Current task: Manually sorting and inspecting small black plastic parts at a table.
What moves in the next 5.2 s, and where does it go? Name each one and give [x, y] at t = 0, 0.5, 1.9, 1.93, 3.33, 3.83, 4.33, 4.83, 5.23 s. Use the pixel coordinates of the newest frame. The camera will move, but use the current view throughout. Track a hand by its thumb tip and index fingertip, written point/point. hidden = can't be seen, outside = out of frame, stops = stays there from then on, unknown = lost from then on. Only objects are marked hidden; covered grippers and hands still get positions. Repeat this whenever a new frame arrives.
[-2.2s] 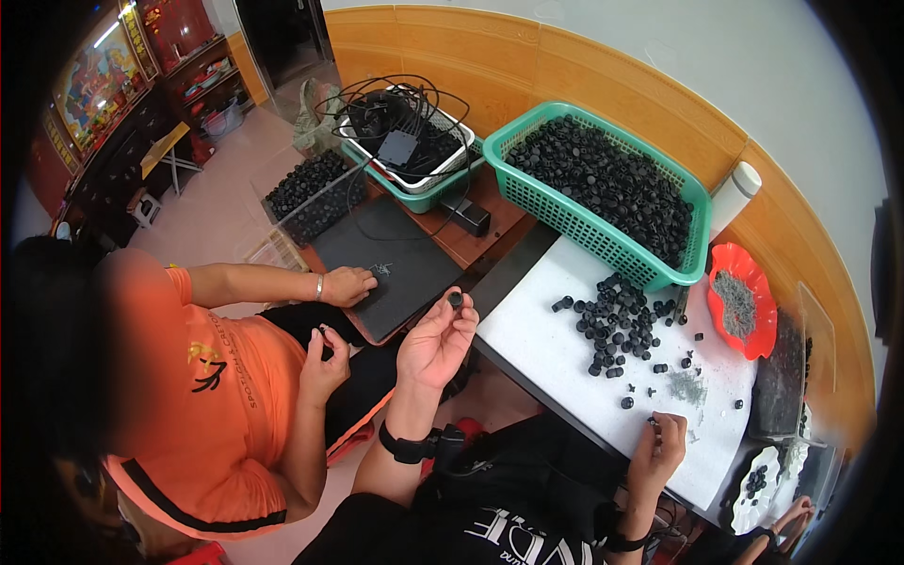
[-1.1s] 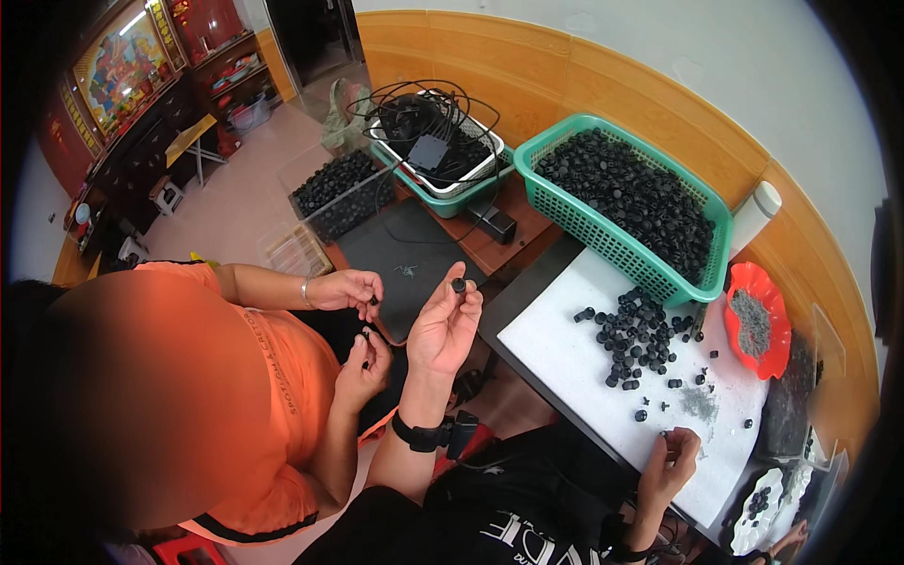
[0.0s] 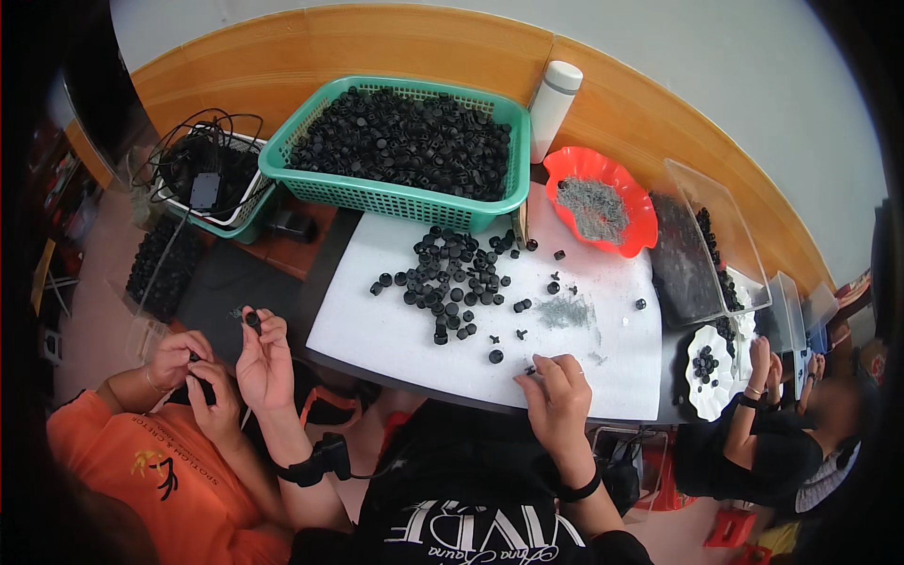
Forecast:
black round plastic cap: [253, 319] [256, 322] [241, 337] [244, 339] [250, 344] [263, 346] [288, 340] [285, 356] hidden
left hand: [243, 325]/[245, 306] [247, 326]/[250, 308] [239, 353]/[207, 310] [239, 354]/[208, 311] [238, 360]/[200, 322] [258, 363]/[239, 316] [280, 353]/[279, 325] [271, 373]/[235, 314] [257, 372]/[186, 351]
right hand: [528, 375]/[536, 361] [528, 377]/[541, 371] [538, 367]/[546, 365] stops

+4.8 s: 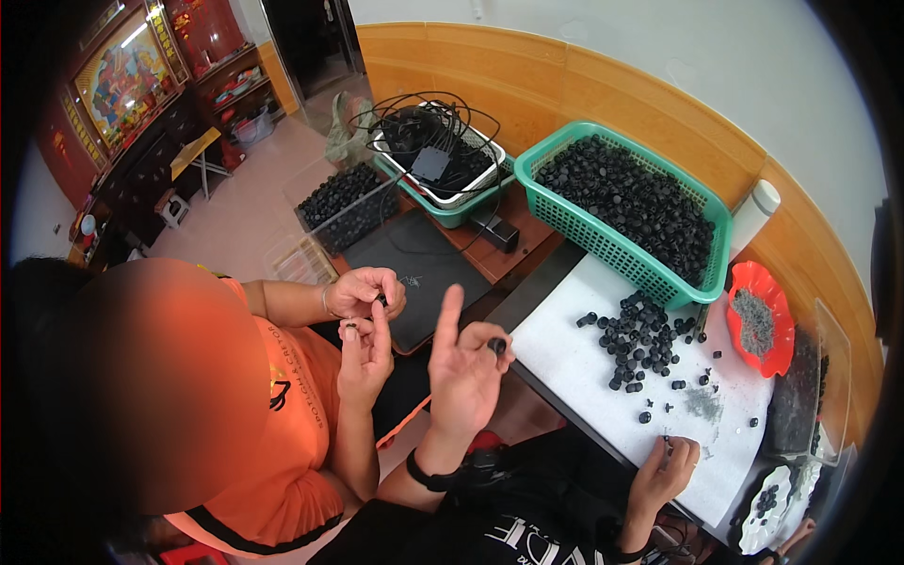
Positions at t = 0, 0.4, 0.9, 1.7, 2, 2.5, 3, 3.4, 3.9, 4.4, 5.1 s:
black round plastic cap: [497, 345] hidden hidden [566, 391] [567, 390] [566, 388] [475, 394] [437, 374] [435, 365] [427, 376] [447, 383]
left hand: [486, 354]/[456, 288] [445, 345]/[378, 294] [474, 351]/[432, 295] [550, 397]/[567, 380] [549, 395]/[567, 376] [548, 395]/[566, 376] [479, 403]/[408, 348] [438, 385]/[376, 320] [434, 375]/[373, 313] [428, 381]/[366, 320] [447, 395]/[429, 341]

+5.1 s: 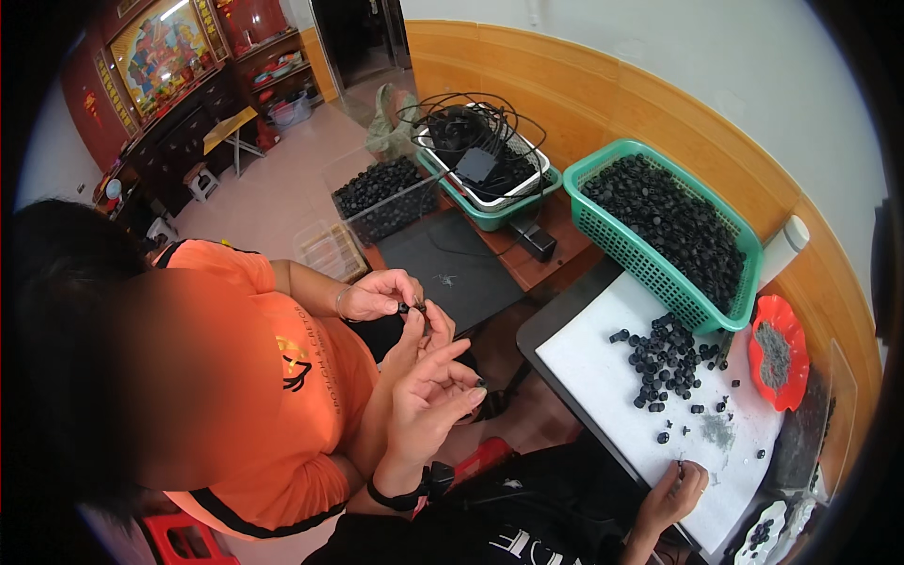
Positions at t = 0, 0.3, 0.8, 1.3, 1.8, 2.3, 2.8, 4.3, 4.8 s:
black round plastic cap: [480, 384] [502, 385] [505, 388] [508, 390] [512, 393] [524, 398] stops
left hand: [479, 396]/[467, 340] [500, 399]/[495, 357] [442, 373]/[448, 322] [443, 360]/[449, 310] [509, 404]/[520, 379] [523, 408]/[533, 387] stops

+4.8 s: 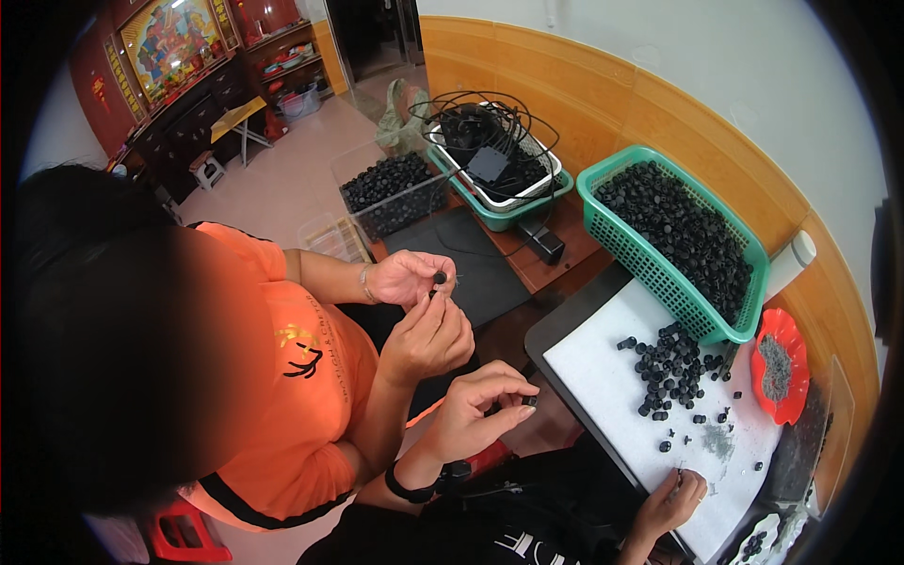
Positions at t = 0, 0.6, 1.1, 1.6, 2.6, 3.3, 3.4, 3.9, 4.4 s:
black round plastic cap: [530, 400] [534, 401] [541, 404] [543, 404] [547, 404] [592, 439] stops
left hand: [527, 412]/[537, 391] [531, 415]/[543, 396] [536, 416]/[548, 396] [540, 416]/[553, 395] [542, 415]/[555, 394] [588, 449]/[606, 431] stops

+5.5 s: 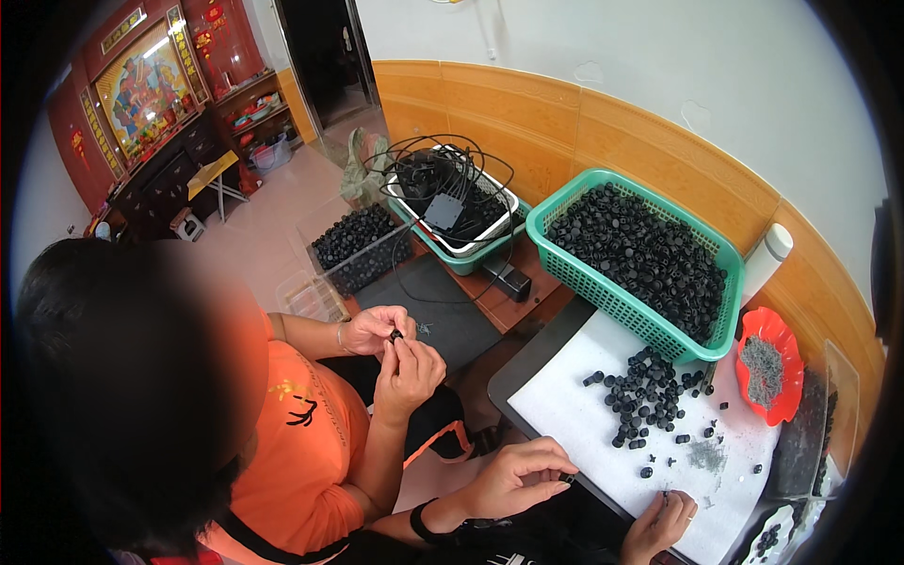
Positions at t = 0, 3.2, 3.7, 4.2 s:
left hand: [562, 485]/[579, 471] [382, 376]/[378, 376] [382, 372]/[379, 354] [383, 368]/[386, 344]

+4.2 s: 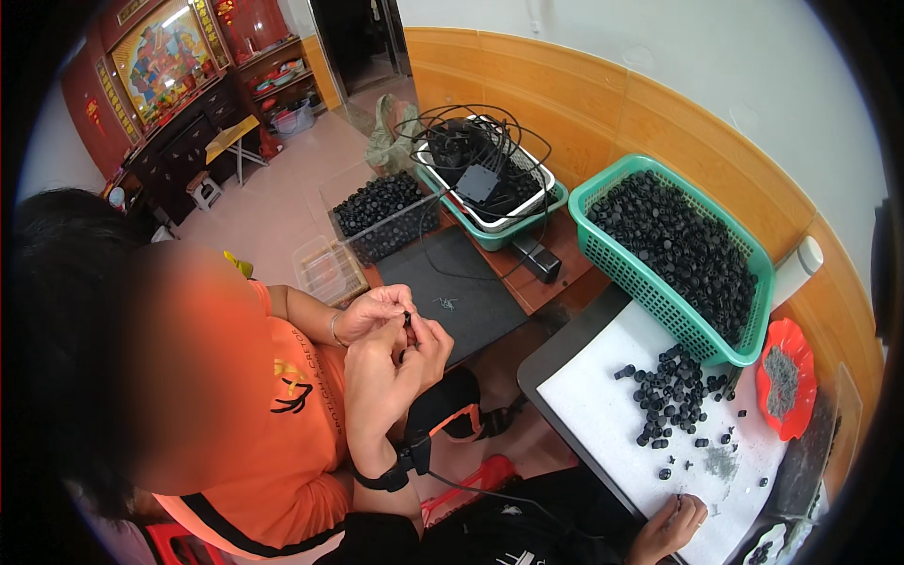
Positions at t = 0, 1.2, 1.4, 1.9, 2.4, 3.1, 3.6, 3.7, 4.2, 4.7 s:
left hand: [407, 345]/[412, 320] [389, 345]/[382, 327] [388, 346]/[382, 329] [392, 346]/[387, 331] [388, 342]/[391, 337] [392, 351]/[389, 328] [389, 351]/[384, 327] [387, 352]/[379, 328] [470, 391]/[472, 365] [625, 480]/[645, 467]

